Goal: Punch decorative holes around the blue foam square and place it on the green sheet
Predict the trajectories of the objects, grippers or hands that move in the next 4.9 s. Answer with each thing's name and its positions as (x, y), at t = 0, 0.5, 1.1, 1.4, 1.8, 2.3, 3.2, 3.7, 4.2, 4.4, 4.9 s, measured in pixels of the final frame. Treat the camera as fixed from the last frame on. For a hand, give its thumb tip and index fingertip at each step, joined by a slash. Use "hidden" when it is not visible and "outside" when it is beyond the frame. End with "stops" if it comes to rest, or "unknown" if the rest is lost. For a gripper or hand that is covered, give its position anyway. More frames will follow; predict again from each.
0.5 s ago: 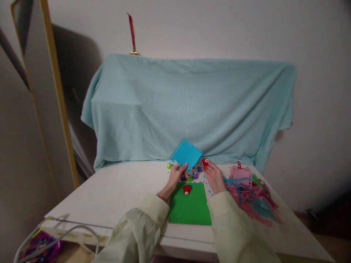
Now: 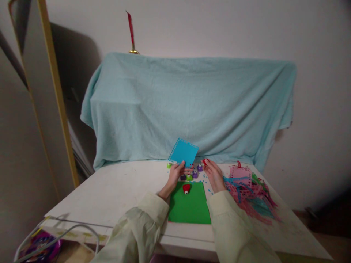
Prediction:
red craft punch: (205, 162) (208, 163) (209, 164) (206, 168) (203, 171) (202, 172) (203, 172) (203, 173) (203, 173) hidden hidden
purple craft punch: (183, 177) (183, 177) (183, 177) (183, 177) (183, 177) (183, 177) (183, 177) (185, 175) (187, 174) (196, 162) (196, 164)
left hand: (185, 161)/(188, 166) (182, 160)/(189, 163) (185, 162)/(187, 164) (185, 162)/(188, 163) (184, 161)/(181, 165) (184, 161)/(181, 165) (181, 160)/(179, 170) (180, 160)/(183, 173) (179, 159)/(184, 170) (181, 159)/(181, 164) (187, 163)/(186, 166)
right hand: (207, 162)/(206, 160) (209, 163)/(209, 161) (206, 164)/(209, 162) (202, 169)/(205, 166) (200, 174)/(201, 170) (201, 175)/(200, 170) (190, 178)/(188, 172) (185, 180)/(183, 172) (186, 177)/(184, 169) (196, 166)/(197, 161) (196, 167)/(196, 161)

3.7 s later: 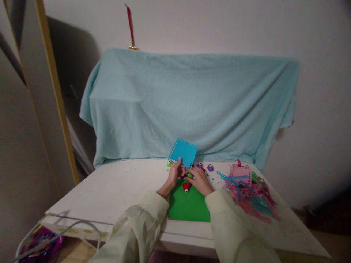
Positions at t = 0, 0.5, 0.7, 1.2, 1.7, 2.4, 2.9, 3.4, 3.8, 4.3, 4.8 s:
blue foam square: (183, 153) (183, 152) (179, 150) (183, 153) (183, 154) (186, 154) (190, 155) (191, 155) (192, 156) stops
purple craft punch: (185, 174) (187, 172) (197, 161) (196, 162) (195, 163) (193, 164) (192, 168) (191, 169) stops
left hand: (180, 158)/(183, 171) (180, 158)/(184, 169) (181, 157)/(182, 163) (187, 162)/(187, 165) (186, 161)/(186, 168) (188, 163)/(187, 169) (189, 164)/(188, 168) (189, 164)/(188, 170) (190, 165)/(189, 171) stops
right hand: (185, 179)/(184, 170) (186, 175)/(184, 167) (196, 164)/(197, 160) (196, 165)/(196, 160) (194, 167)/(195, 161) (192, 169)/(194, 162) (191, 170)/(190, 166) (192, 169)/(190, 167) stops

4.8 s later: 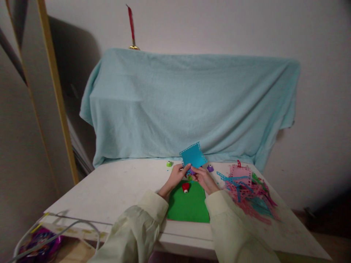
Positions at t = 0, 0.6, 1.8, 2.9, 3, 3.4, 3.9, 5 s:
blue foam square: (193, 156) (190, 156) (191, 156) (189, 156) (189, 156) (188, 156) (180, 152) (180, 152)
purple craft punch: (191, 172) (192, 171) (193, 171) (194, 169) (195, 169) (197, 168) (198, 167) (201, 168)
right hand: (193, 168)/(191, 170) (192, 168)/(192, 171) (194, 166)/(194, 170) (195, 165)/(194, 170) (195, 164)/(194, 170) (197, 163)/(195, 169) (198, 161)/(196, 167) (203, 161)/(198, 169)

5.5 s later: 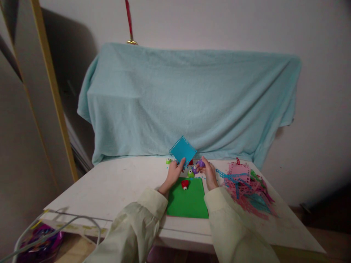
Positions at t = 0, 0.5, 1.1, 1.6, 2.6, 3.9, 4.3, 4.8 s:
blue foam square: (183, 150) (186, 151) (187, 152) (187, 152) (185, 152) (188, 155) stops
purple craft punch: (201, 164) (199, 164) (197, 165) (197, 165) (197, 165) (195, 166) stops
right hand: (203, 158)/(198, 164) (201, 159)/(197, 165) (198, 159)/(195, 164) (198, 159)/(196, 164) (198, 159)/(195, 163) (195, 162)/(195, 170) stops

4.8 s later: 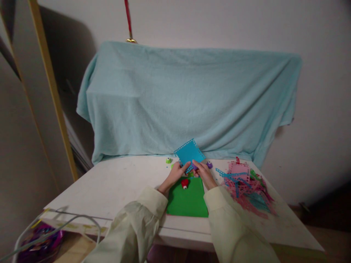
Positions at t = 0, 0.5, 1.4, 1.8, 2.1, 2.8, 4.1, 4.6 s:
blue foam square: (190, 154) (190, 154) (189, 154) (191, 155) (190, 154) (189, 154) (182, 151) (182, 152)
purple craft punch: (195, 167) (195, 167) (197, 166) (197, 168) (196, 167) (198, 166) (201, 162) (202, 162)
right hand: (195, 162)/(194, 169) (194, 162)/(195, 169) (196, 160)/(196, 167) (196, 161)/(197, 167) (195, 161)/(195, 168) (197, 160)/(196, 167) (206, 156)/(199, 165) (204, 157)/(200, 164)

